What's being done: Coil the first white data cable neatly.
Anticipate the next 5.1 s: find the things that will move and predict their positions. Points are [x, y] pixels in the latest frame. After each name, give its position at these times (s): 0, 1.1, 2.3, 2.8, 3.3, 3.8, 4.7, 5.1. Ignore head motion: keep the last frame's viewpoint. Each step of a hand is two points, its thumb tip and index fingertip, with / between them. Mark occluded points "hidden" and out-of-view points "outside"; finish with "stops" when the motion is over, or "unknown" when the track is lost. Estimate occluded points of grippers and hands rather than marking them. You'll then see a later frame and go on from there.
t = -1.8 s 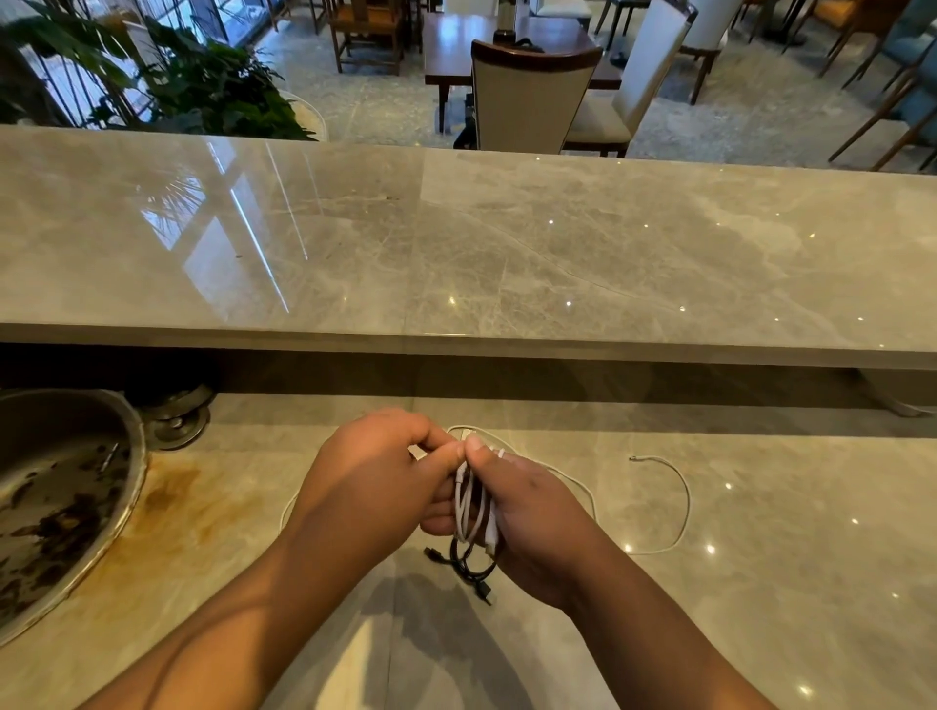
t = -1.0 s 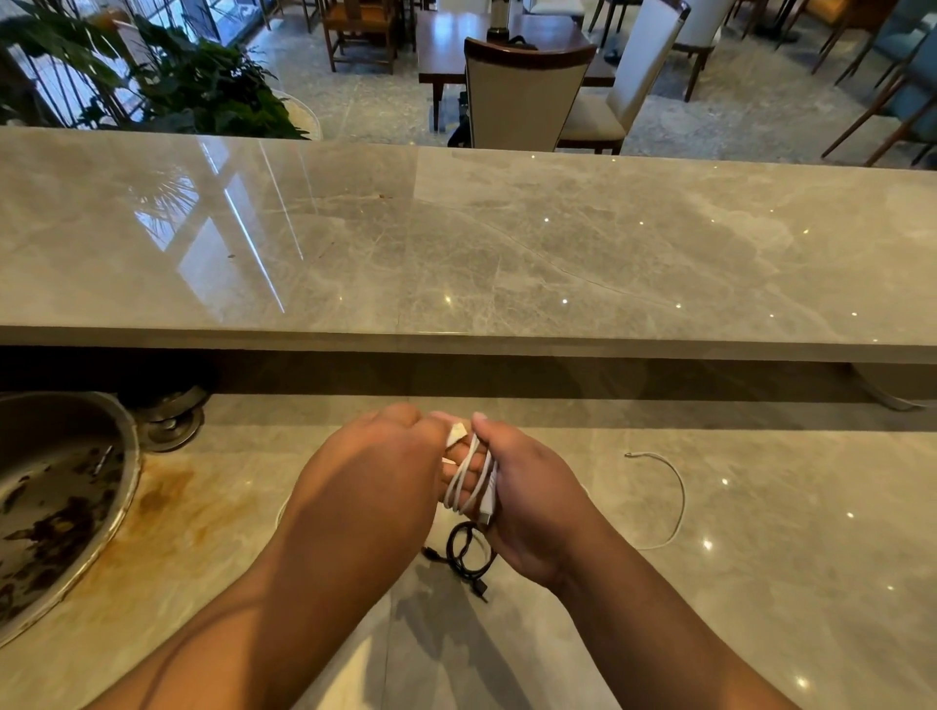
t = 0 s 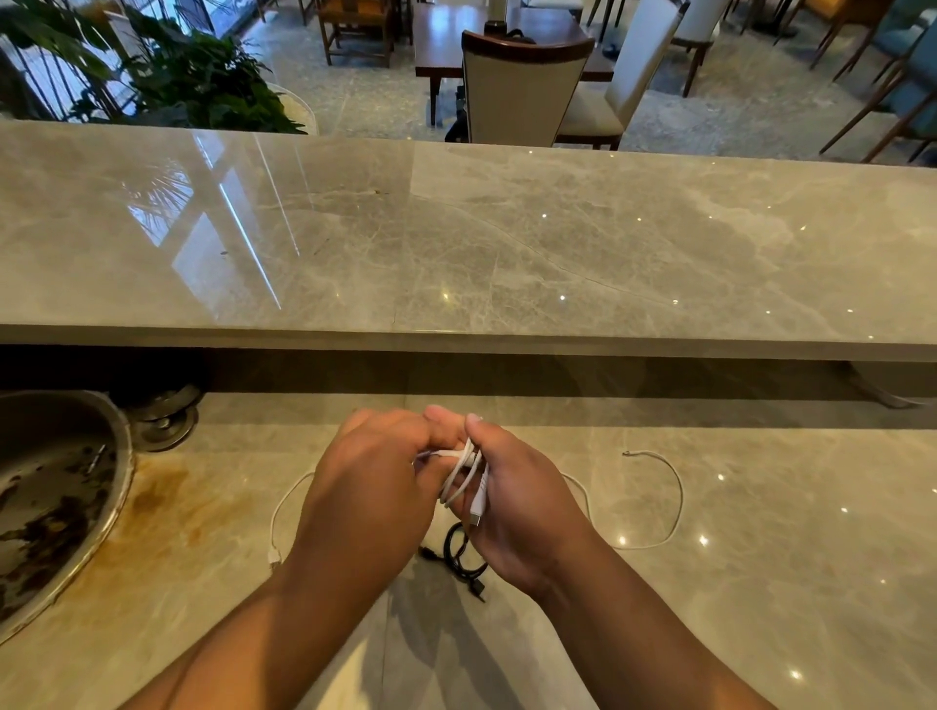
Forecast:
white data cable: [464, 477] [489, 468] [473, 476] [476, 473] [467, 471] [462, 461] stops
left hand: [450, 457]/[464, 450] [480, 493]/[489, 463] [500, 494]/[487, 485] [465, 465]/[471, 475] [450, 475]/[455, 468] [453, 459]/[451, 472] [459, 472]/[454, 476] [453, 477]/[465, 458]
right hand: [471, 421]/[427, 418] [489, 413]/[439, 407] [477, 433]/[430, 450] [468, 447]/[429, 457] [473, 436]/[431, 438] [465, 427]/[418, 433] [454, 425]/[411, 437] [458, 433]/[412, 443]

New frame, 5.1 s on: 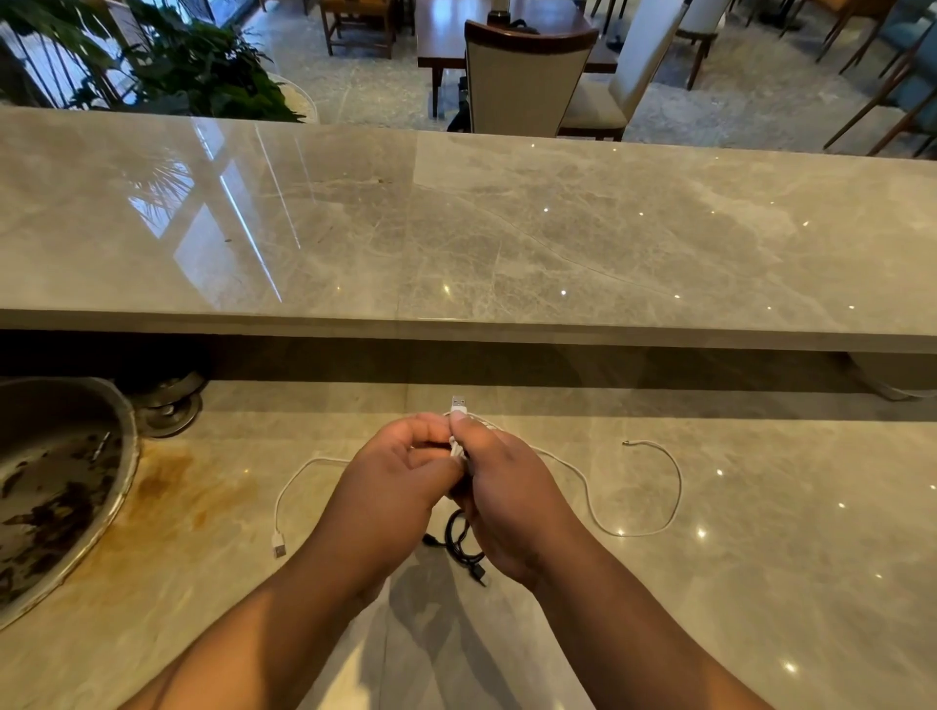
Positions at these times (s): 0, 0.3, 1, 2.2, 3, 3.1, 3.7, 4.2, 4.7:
white data cable: [458, 444] [466, 445] [464, 438] [430, 495] [432, 474] [425, 453] [420, 483] [420, 577] [430, 595]
left hand: [456, 460]/[468, 442] [454, 440]/[470, 424] [447, 485]/[467, 454] [439, 467]/[439, 470] [431, 470]/[437, 468] [417, 463]/[423, 459] [394, 465]/[396, 472] [405, 554]/[402, 552] [418, 568]/[415, 566]
right hand: [461, 417]/[415, 427] [472, 406]/[426, 413] [459, 410]/[421, 426] [450, 438]/[392, 483] [435, 442]/[391, 471] [422, 455]/[389, 483] [449, 468]/[443, 440] [445, 566]/[445, 575] [454, 571]/[450, 572]

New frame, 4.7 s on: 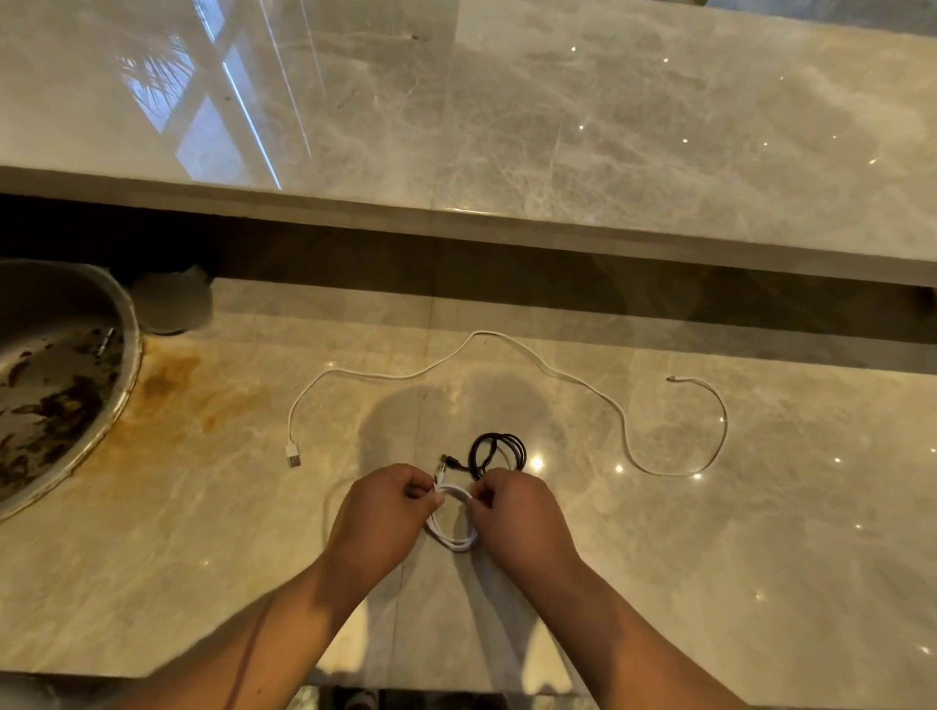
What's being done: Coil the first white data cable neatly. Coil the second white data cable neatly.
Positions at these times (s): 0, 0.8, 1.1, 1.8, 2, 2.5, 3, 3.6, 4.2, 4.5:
white data cable: [539, 359] [539, 359] [539, 359] [539, 359] [539, 359] [539, 359] [539, 359] [545, 365] [551, 343] [502, 302]
left hand: [441, 489]/[437, 488] [453, 513]/[442, 480] [447, 489]/[446, 485] [431, 475]/[431, 487] [413, 463]/[419, 473] [436, 485]/[431, 482] [468, 490]/[459, 460] [635, 450]/[638, 426] [641, 435]/[653, 400] [593, 364]/[599, 363]
right hand: [478, 495]/[473, 496] [471, 503]/[474, 491] [476, 504]/[475, 494] [455, 482]/[462, 500] [458, 485]/[467, 505] [472, 487]/[474, 485] [493, 474]/[499, 471] [670, 504]/[675, 485] [651, 479]/[664, 464] [601, 375]/[603, 374]

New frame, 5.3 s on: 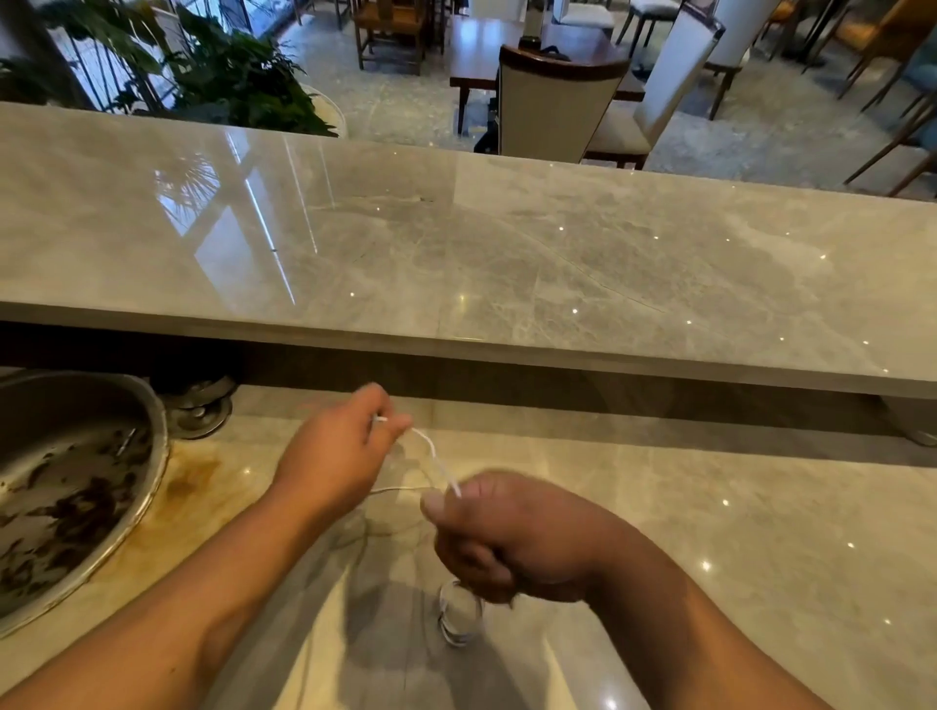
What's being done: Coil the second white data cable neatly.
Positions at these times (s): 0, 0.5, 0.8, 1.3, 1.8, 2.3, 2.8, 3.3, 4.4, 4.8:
white data cable: [417, 436] [458, 494] [454, 526] [462, 510] [492, 444] [497, 451] [468, 499] [502, 466] [472, 496] [464, 499]
left hand: [416, 417]/[401, 436] [468, 416]/[453, 442] [459, 416]/[461, 460] [462, 417]/[432, 442] [506, 466]/[469, 488] [484, 466]/[476, 498] [470, 433]/[467, 476] [448, 522]/[469, 494] [456, 486]/[458, 499] [455, 455]/[460, 455]
right hand: [422, 467]/[464, 534] [440, 469]/[416, 527] [454, 421]/[414, 497] [458, 426]/[422, 527] [469, 398]/[449, 468] [502, 372]/[454, 415] [477, 410]/[442, 510] [497, 403]/[459, 426] [483, 442]/[426, 454] [466, 450]/[424, 457]

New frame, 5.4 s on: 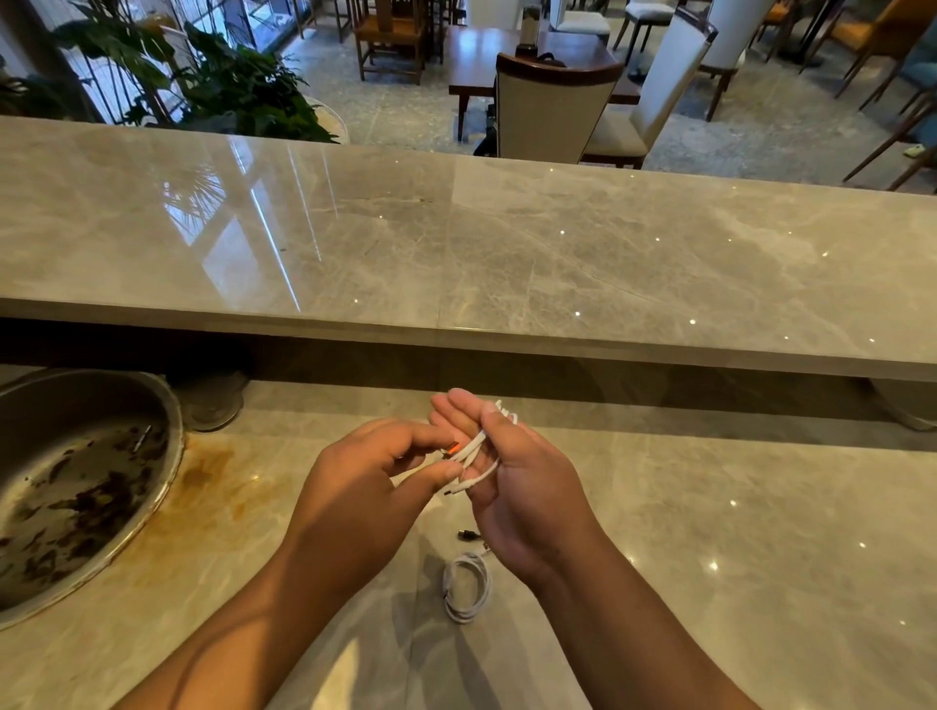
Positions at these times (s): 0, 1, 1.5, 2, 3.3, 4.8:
white data cable: [477, 449] [492, 438] [463, 442] [463, 450] [473, 446] [469, 455]
left hand: [456, 467]/[461, 440] [464, 457]/[469, 446] [449, 418]/[465, 408] [461, 441]/[470, 430] [465, 485]/[469, 462] [455, 547]/[465, 518]
right hand: [475, 407]/[444, 398] [503, 393]/[463, 390] [473, 399]/[429, 406] [470, 409]/[435, 406] [461, 425]/[435, 418] [455, 448]/[429, 441]

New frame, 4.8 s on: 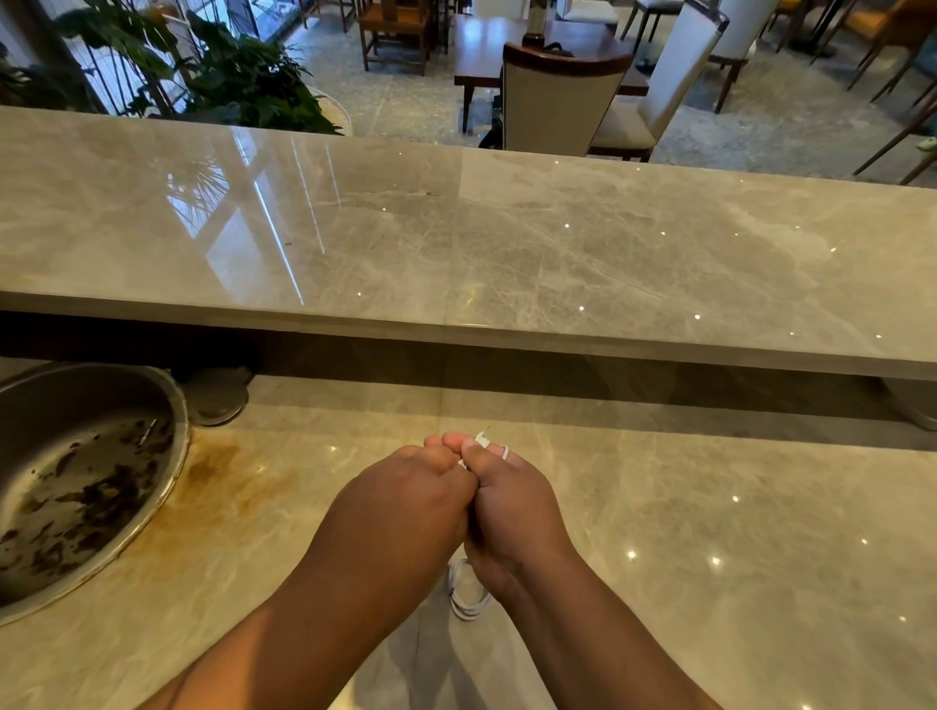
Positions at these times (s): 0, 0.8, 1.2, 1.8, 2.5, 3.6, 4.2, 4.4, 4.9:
white data cable: [477, 454] [461, 470] [464, 458] [462, 467] [458, 476] [464, 468] [469, 472] [464, 465] [468, 479]
left hand: [463, 547]/[473, 518] [439, 470]/[442, 471] [446, 452]/[457, 442] [437, 448]/[453, 441] [447, 479]/[465, 473] [435, 457]/[444, 463] [464, 515]/[474, 481] [458, 518]/[469, 497] [466, 490]/[479, 485]
right hand: [462, 447]/[436, 440] [468, 435]/[427, 440] [472, 428]/[423, 432] [465, 431]/[419, 438] [456, 444]/[419, 439] [464, 440]/[439, 433] [462, 443]/[439, 436] [458, 447]/[434, 444] [468, 452]/[442, 451]

